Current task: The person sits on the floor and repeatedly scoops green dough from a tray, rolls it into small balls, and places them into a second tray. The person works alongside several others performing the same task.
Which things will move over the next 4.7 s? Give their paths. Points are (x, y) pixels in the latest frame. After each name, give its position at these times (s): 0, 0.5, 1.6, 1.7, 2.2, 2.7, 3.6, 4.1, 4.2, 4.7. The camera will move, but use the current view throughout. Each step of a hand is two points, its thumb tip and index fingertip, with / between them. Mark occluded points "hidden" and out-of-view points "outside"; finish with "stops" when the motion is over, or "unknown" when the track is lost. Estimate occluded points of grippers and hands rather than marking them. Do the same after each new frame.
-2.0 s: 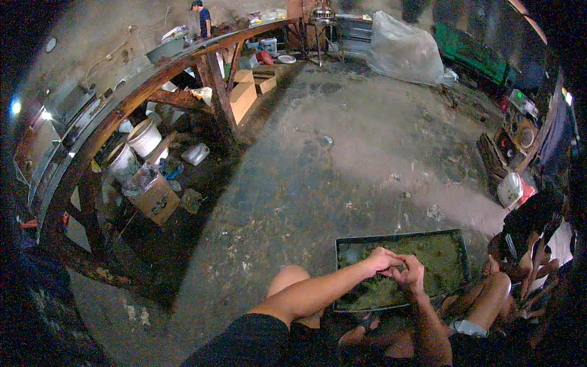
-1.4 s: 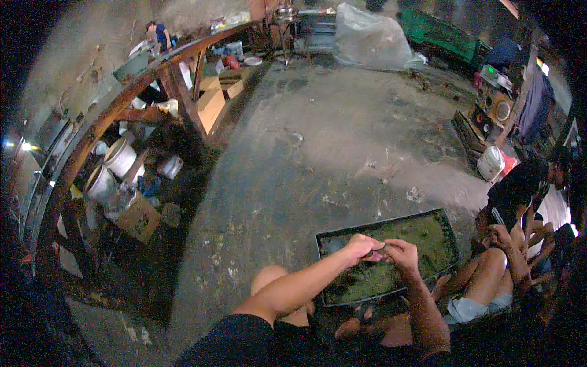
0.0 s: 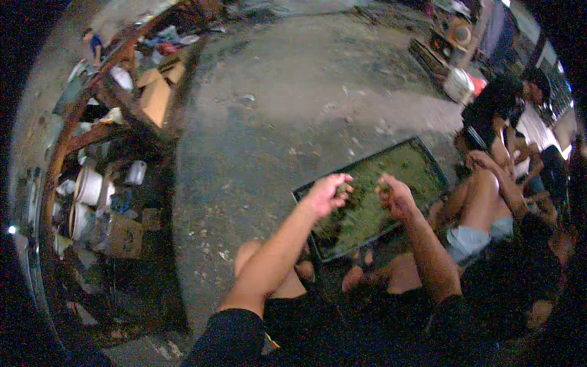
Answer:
green dough lump: (341, 189) (325, 182) (365, 185) (363, 183) (366, 185) hidden hidden (346, 176) (341, 175) (314, 171)
small green dough piece: (384, 188) (383, 188) hidden hidden hidden hidden hidden hidden hidden (418, 185)
left hand: (340, 169)/(349, 182) (321, 152)/(327, 172) (363, 178)/(364, 179) (361, 176)/(362, 176) (362, 182)/(363, 180) (348, 157)/(343, 180) (354, 151)/(357, 178) (347, 154)/(351, 169) (342, 149)/(344, 170) (320, 149)/(319, 161)
right hand: (385, 174)/(381, 183) (383, 168)/(384, 185) (362, 192)/(365, 174) (361, 191)/(363, 174) (370, 188)/(369, 177) (389, 164)/(389, 185) (416, 165)/(413, 171) (434, 169)/(430, 185) (431, 169)/(428, 187) (425, 170)/(417, 175)

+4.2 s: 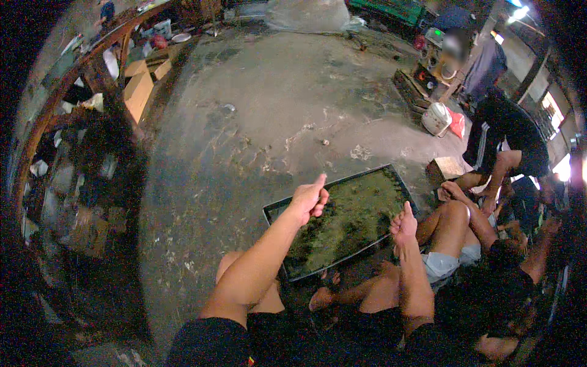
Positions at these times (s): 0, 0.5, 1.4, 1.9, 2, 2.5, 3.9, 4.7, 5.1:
green dough lump: (319, 201) (293, 195) (291, 197) (290, 194) (293, 195) (293, 190) (301, 195) stops
left hand: (323, 175)/(323, 196) (301, 172)/(298, 184) (302, 178)/(300, 181) (298, 178)/(297, 182) (301, 178)/(300, 182) (298, 176)/(301, 177) (312, 180)/(311, 188) (316, 192)/(313, 194) (311, 185)/(311, 188)
right hand: (408, 201)/(404, 218) (402, 201)/(394, 206) (406, 202)/(399, 209) (405, 201)/(398, 208) (407, 201)/(401, 210) (406, 199)/(399, 204) (400, 200)/(398, 208) (397, 204)/(394, 215) (390, 209)/(387, 218)

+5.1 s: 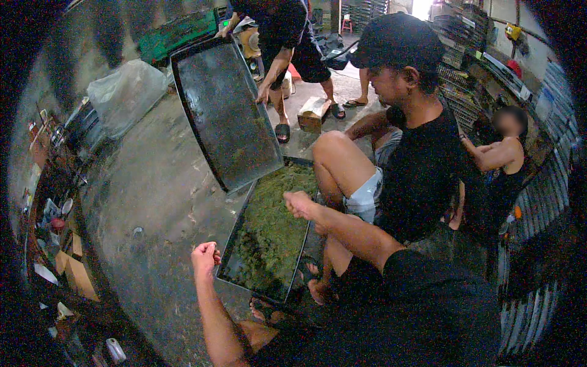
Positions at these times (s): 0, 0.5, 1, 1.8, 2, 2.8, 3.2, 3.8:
green dough lump: (216, 255) (224, 240) (225, 250) (227, 268) (236, 259) (241, 263) (242, 277) (262, 287)
left hand: (212, 243)/(215, 244) (220, 228)/(226, 233) (229, 242)/(231, 248) (242, 255)/(243, 258) (243, 254)/(241, 256) (240, 249)/(242, 254) (236, 266)/(241, 268) (254, 278)/(262, 278)
right hand: (281, 194)/(287, 203) (276, 228)/(279, 234) (300, 162)/(297, 166) (290, 260)/(287, 255) (295, 264)/(292, 257) (287, 231)/(289, 233) (296, 194)/(301, 203) (313, 184)/(315, 193)

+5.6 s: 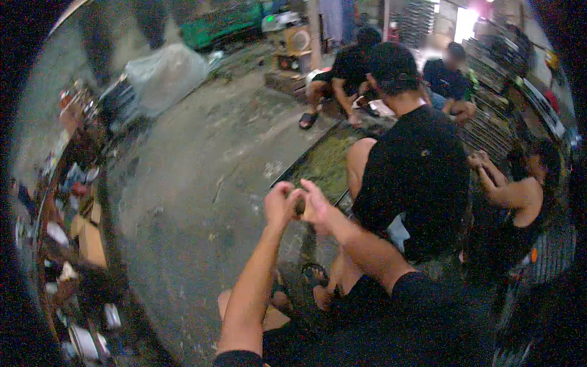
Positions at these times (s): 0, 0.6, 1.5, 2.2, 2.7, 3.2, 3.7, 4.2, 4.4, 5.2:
green dough lump: (299, 203) (324, 203) (232, 218) (254, 232) (275, 186) (264, 189) (273, 161) (266, 109) (270, 88) (314, 72)
low wooden stool: hidden hidden (336, 340) outside hidden hidden hidden hidden (152, 121) (198, 88)
left hand: (297, 190)/(290, 188) (287, 357)/(287, 357) (280, 296)/(277, 296) (250, 346)/(245, 343) (118, 282)/(118, 272) (148, 179)/(151, 173) (164, 136)/(170, 131) (163, 112)/(167, 110) (156, 116)/(160, 114) (195, 83)/(204, 83)
right hand: (302, 181)/(293, 193) (315, 186)/(319, 195) (224, 214)/(227, 218) (242, 228)/(247, 233) (268, 182)/(269, 188) (260, 180)/(260, 186) (274, 152)/(271, 157) (270, 105)/(267, 107) (275, 85)/(271, 86) (321, 70)/(317, 71)

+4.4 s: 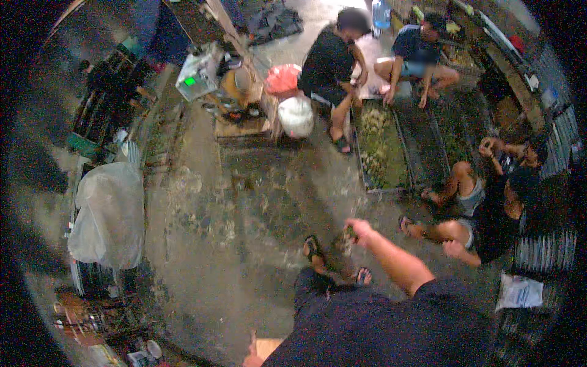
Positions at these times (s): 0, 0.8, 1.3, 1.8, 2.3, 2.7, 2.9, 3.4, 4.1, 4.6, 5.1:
green dough lump: (351, 232) (367, 172) (367, 150) (359, 186) (374, 168) (397, 160) (401, 173) (404, 193) (405, 195) (420, 192) (435, 203)
low wooden stool: (269, 350) (249, 283) (294, 254) (324, 226) (325, 227) (325, 208) hidden hidden hidden hidden hidden
left hand: (264, 344)/(253, 334) (236, 281)/(235, 267) (289, 258)/(290, 251) (303, 216)/(301, 213) (297, 209)/(295, 207) (292, 210)/(292, 207) (295, 200)/(295, 197) (317, 142)/(320, 137) (341, 185)/(337, 183) (413, 210)/(409, 202) (396, 233)/(399, 231)
right hand: (347, 222)/(347, 227) (366, 161)/(365, 166) (365, 143)/(364, 147) (356, 181)/(355, 184) (372, 160)/(370, 166) (401, 149)/(397, 158) (407, 163)/(402, 166) (412, 183)/(407, 185) (411, 183)/(407, 188) (430, 185)/(425, 191) (443, 189)/(437, 194)

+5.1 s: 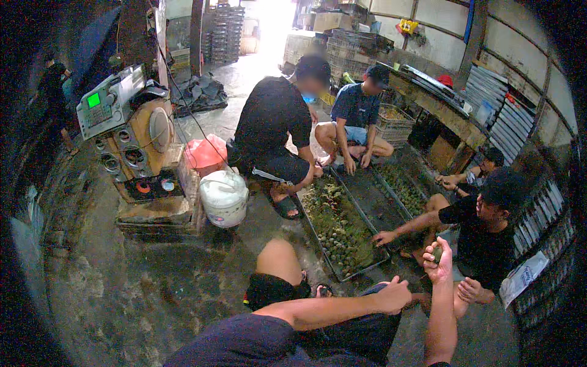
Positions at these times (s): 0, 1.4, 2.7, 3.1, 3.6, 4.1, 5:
green dough lump: (437, 254) (377, 229) (371, 226) (356, 215) (357, 213) (341, 194) (349, 200)
left hand: (399, 309)/(402, 305) (352, 209)/(349, 215) (368, 218)/(368, 218) (359, 197)/(358, 208) (366, 198)/(365, 207) (341, 185)/(342, 185) (350, 191)/(354, 195)
right hand: (440, 236)/(437, 244) (381, 214)/(379, 224) (376, 227)/(374, 221) (393, 223)/(388, 226) (369, 210)/(370, 205) (346, 266)/(350, 264) (343, 273)/(345, 273)

